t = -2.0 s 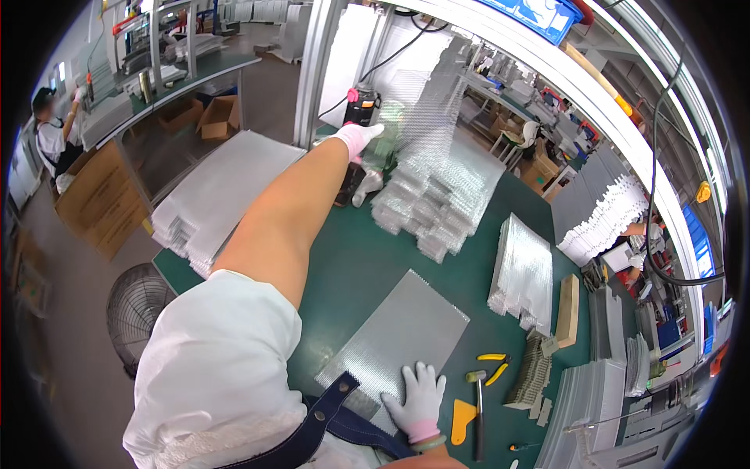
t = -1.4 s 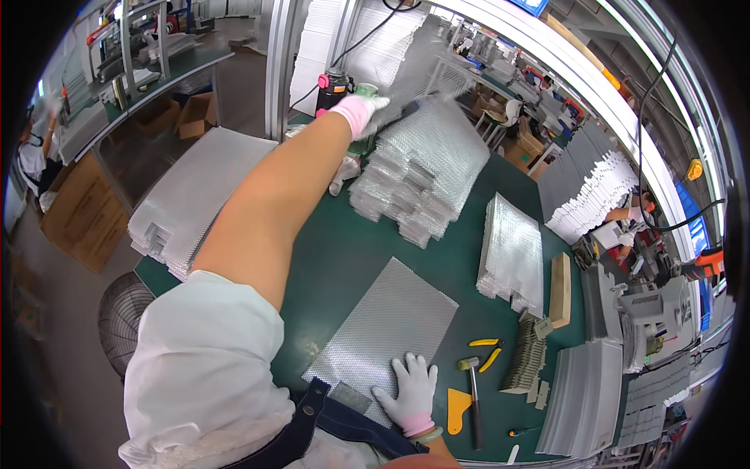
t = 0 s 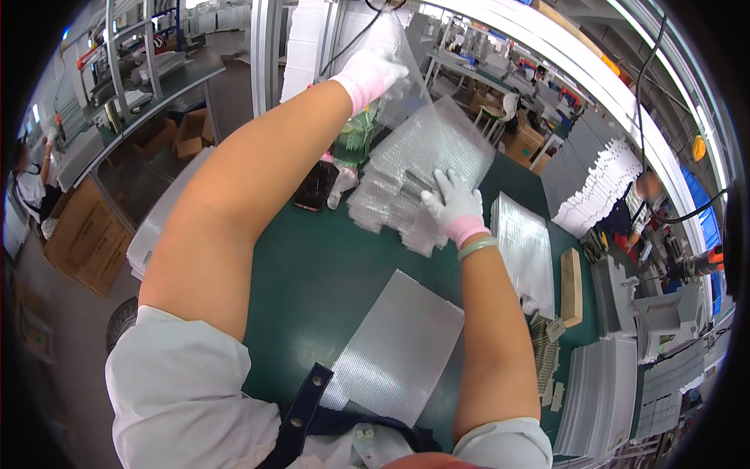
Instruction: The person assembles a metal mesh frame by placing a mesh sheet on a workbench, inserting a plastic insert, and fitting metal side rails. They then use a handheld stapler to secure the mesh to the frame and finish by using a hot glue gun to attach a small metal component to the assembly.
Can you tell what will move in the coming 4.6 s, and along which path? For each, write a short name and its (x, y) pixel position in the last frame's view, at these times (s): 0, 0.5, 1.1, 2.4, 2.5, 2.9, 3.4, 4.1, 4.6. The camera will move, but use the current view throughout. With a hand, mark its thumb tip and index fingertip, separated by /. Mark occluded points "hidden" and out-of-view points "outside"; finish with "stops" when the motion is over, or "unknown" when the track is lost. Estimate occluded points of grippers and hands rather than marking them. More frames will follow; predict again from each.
notched expanded metal mesh sheet: (401, 73) (407, 77) (373, 232) (395, 355) stops
notched expanded metal mesh sheet: (525, 252) (525, 252) (525, 252) (525, 252) (525, 252) (525, 252) (525, 252) (555, 226) (570, 236)
left hand: (416, 73)/(408, 73) (386, 78)/(376, 76) (269, 233)/(287, 223) (352, 353)/(339, 346) (351, 353)/(337, 346) (351, 362)/(337, 355) (350, 382)/(360, 345) (348, 391)/(360, 349) (349, 389)/(353, 346)
right hand: (423, 197)/(438, 172) (421, 204)/(440, 174) (504, 257)/(455, 239) (406, 402)/(425, 411) (405, 401)/(424, 411) (411, 401)/(432, 407) (400, 409)/(420, 380) (576, 250)/(602, 255) (591, 271)/(594, 267)

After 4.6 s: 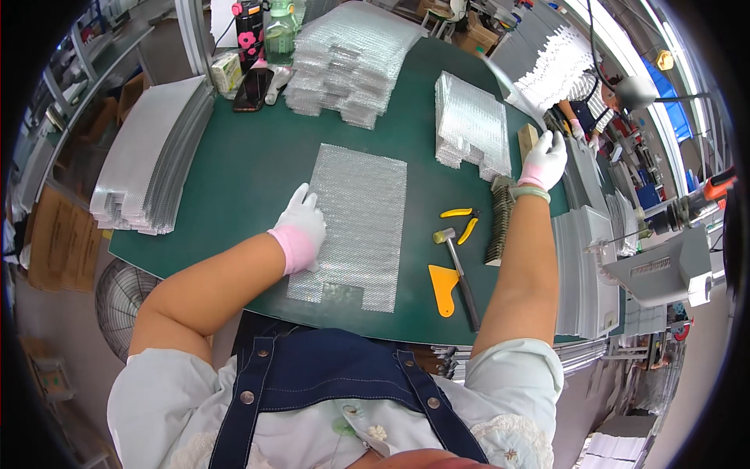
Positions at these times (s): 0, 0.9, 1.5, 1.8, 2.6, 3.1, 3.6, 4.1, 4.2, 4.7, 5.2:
notched expanded metal mesh sheet: (514, 93) (382, 221) (348, 233) (349, 229) (350, 229) (352, 228) (353, 247) (353, 247) (353, 247) (353, 247) (347, 253)
gray-green plastic insert: hidden hidden hidden hidden hidden hidden hidden (501, 182) (514, 184) (374, 365) (353, 350)
left hand: (314, 269)/(311, 225) (334, 258)/(305, 217) (322, 258)/(297, 234) (318, 262)/(297, 234) (319, 278)/(293, 249) (325, 321)/(318, 292) (317, 334)/(316, 318) (275, 328)/(276, 320) (276, 327)/(277, 321) (310, 308)/(321, 327) (312, 313)/(321, 320)
right hand: (545, 130)/(550, 129) (412, 268)/(444, 246) (381, 265)/(411, 250) (381, 270)/(408, 252) (369, 284)/(405, 260) (350, 323)/(364, 301) (516, 239)/(521, 223) (494, 191)/(515, 179) (516, 177)/(538, 172) (381, 373)/(384, 362) (347, 362)/(349, 351)

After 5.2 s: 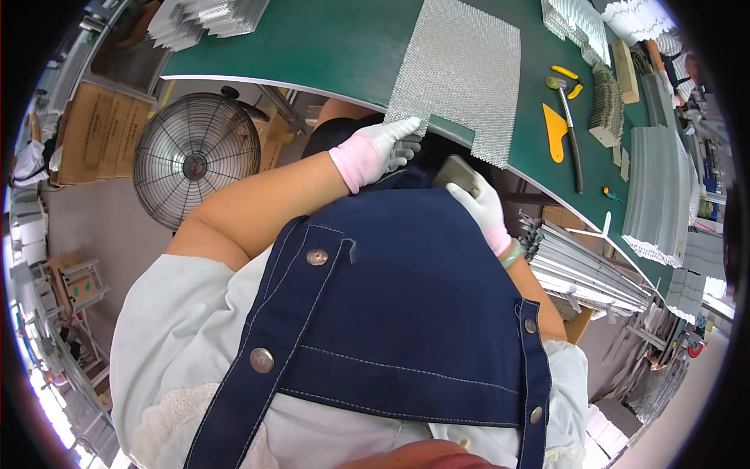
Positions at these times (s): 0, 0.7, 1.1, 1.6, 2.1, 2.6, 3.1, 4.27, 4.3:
gray-green plastic insert: (456, 175) (442, 154) (443, 149) (441, 146) (450, 148) (454, 157) (454, 144) (466, 113) (466, 113)
left hand: (415, 122)/(419, 140) (411, 126)/(417, 130) (423, 145)/(424, 151) (422, 142)/(422, 149) (452, 118)/(477, 98) (450, 130)/(470, 119) (447, 117)/(471, 104) (462, 202)/(502, 173) (466, 215)/(508, 187)
right hand: (448, 187)/(449, 178) (452, 160)/(437, 148) (447, 154)/(432, 145) (480, 156)/(466, 153) (444, 150)/(427, 158) (460, 153)/(435, 162) (444, 145)/(421, 161) (570, 272)/(566, 266) (579, 274)/(575, 265)

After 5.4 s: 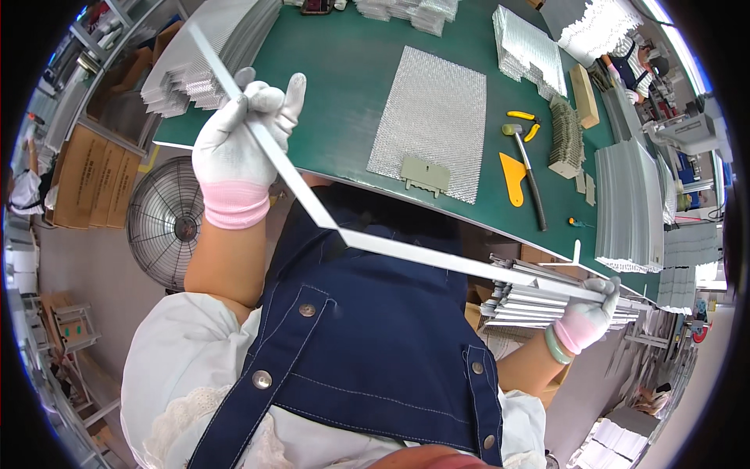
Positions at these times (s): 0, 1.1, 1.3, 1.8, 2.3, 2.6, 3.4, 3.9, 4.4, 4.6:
notched expanded metal mesh sheet: (431, 121) (431, 121) (431, 121) (431, 121) (431, 121) (431, 121) (407, 142) (409, 150) stops
gray-green plastic insert: (424, 174) (424, 174) (424, 174) (424, 174) (424, 174) (424, 174) (404, 200) (393, 208) (395, 216) (396, 216)
bendable metal frame rail: (439, 259) (414, 245) (408, 261) (402, 259) (395, 268) (395, 260) (389, 253) (384, 255) stops
left hand: (230, 92)/(246, 71) (278, 66)/(321, 49) (388, 134)/(385, 116) (352, 176)/(330, 180) (349, 198)/(350, 206) (356, 183)/(353, 191) (351, 189)/(355, 191) (340, 190)/(347, 186) stops
right hand: (618, 289)/(616, 278) (640, 292)/(647, 255) (510, 209)/(534, 171) (459, 210)/(482, 193) (457, 222)/(471, 209) (453, 220)/(449, 225) (455, 217)/(454, 220) (439, 236)/(439, 235) stops

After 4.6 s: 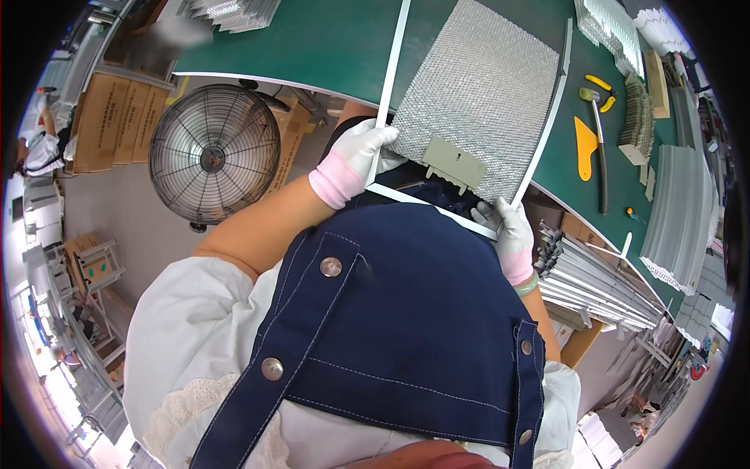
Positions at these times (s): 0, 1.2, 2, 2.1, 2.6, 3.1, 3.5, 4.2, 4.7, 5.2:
notched expanded metal mesh sheet: (477, 96) (481, 104) (464, 111) (465, 113) (460, 119) (461, 122) (464, 119) (457, 130) (463, 127) (461, 106)
gray-green plastic insert: (455, 163) (460, 169) (450, 168) (450, 168) (450, 172) (446, 176) (454, 176) (446, 181) (456, 180) (446, 178)
bendable metal frame rail: (434, 208) (434, 208) (442, 189) (443, 188) (445, 192) (437, 194) (446, 194) (440, 197) (450, 192) (440, 194)
left hand: (393, 128)/(403, 125) (397, 139)/(410, 126) (406, 126)/(408, 127) (403, 126)/(404, 128) (410, 138)/(417, 135) (406, 140)/(417, 132) (420, 148)/(430, 146) (415, 143)/(424, 144) (416, 144)/(425, 141) (408, 126)/(411, 125)
right hand: (501, 198)/(497, 192) (500, 191)/(498, 181) (512, 173)/(503, 166) (512, 171)/(504, 164) (502, 170)/(495, 160) (495, 184)/(488, 177) (502, 175)/(494, 171) (488, 194)/(474, 189) (498, 190)/(490, 190) (507, 183)/(499, 190)

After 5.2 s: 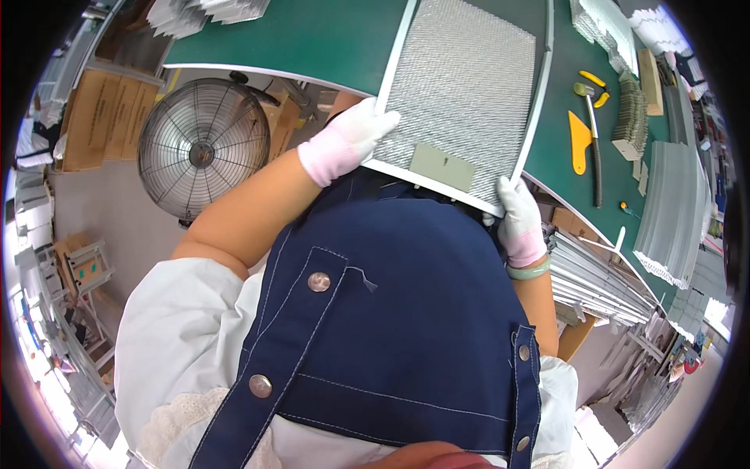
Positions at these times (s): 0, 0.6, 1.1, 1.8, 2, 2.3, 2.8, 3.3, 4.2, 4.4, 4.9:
notched expanded metal mesh sheet: (458, 94) (452, 106) (471, 78) (499, 54) (499, 53) (504, 43) (500, 147) (487, 186) (462, 181) (453, 185) (446, 180)
gray-green plastic insert: (442, 168) (436, 186) (434, 187) (443, 189) (445, 193) (452, 195) (564, 269) (585, 284) (580, 265) (569, 262) (571, 253)
bendable metal frame rail: (434, 186) (426, 206) (424, 205) (432, 207) (436, 212) (444, 213) (575, 283) (595, 298) (587, 283) (580, 276) (581, 272)
left hand: (401, 117)/(404, 117) (403, 91)/(400, 94) (420, 25)/(424, 32) outside outside outside (380, 203)/(383, 194) (592, 172)/(594, 148) (549, 117)/(526, 96) (532, 111)/(507, 87) (537, 107)/(502, 90)
right hand: (501, 175)/(493, 182) (499, 184)/(486, 172) (504, 194)/(501, 166) (516, 201)/(525, 168) (521, 205)/(528, 163) (525, 208)/(533, 167) (606, 231)/(595, 204) (611, 191)/(608, 178) (578, 141)/(590, 153) (560, 135)/(584, 152) (554, 115)/(562, 116)

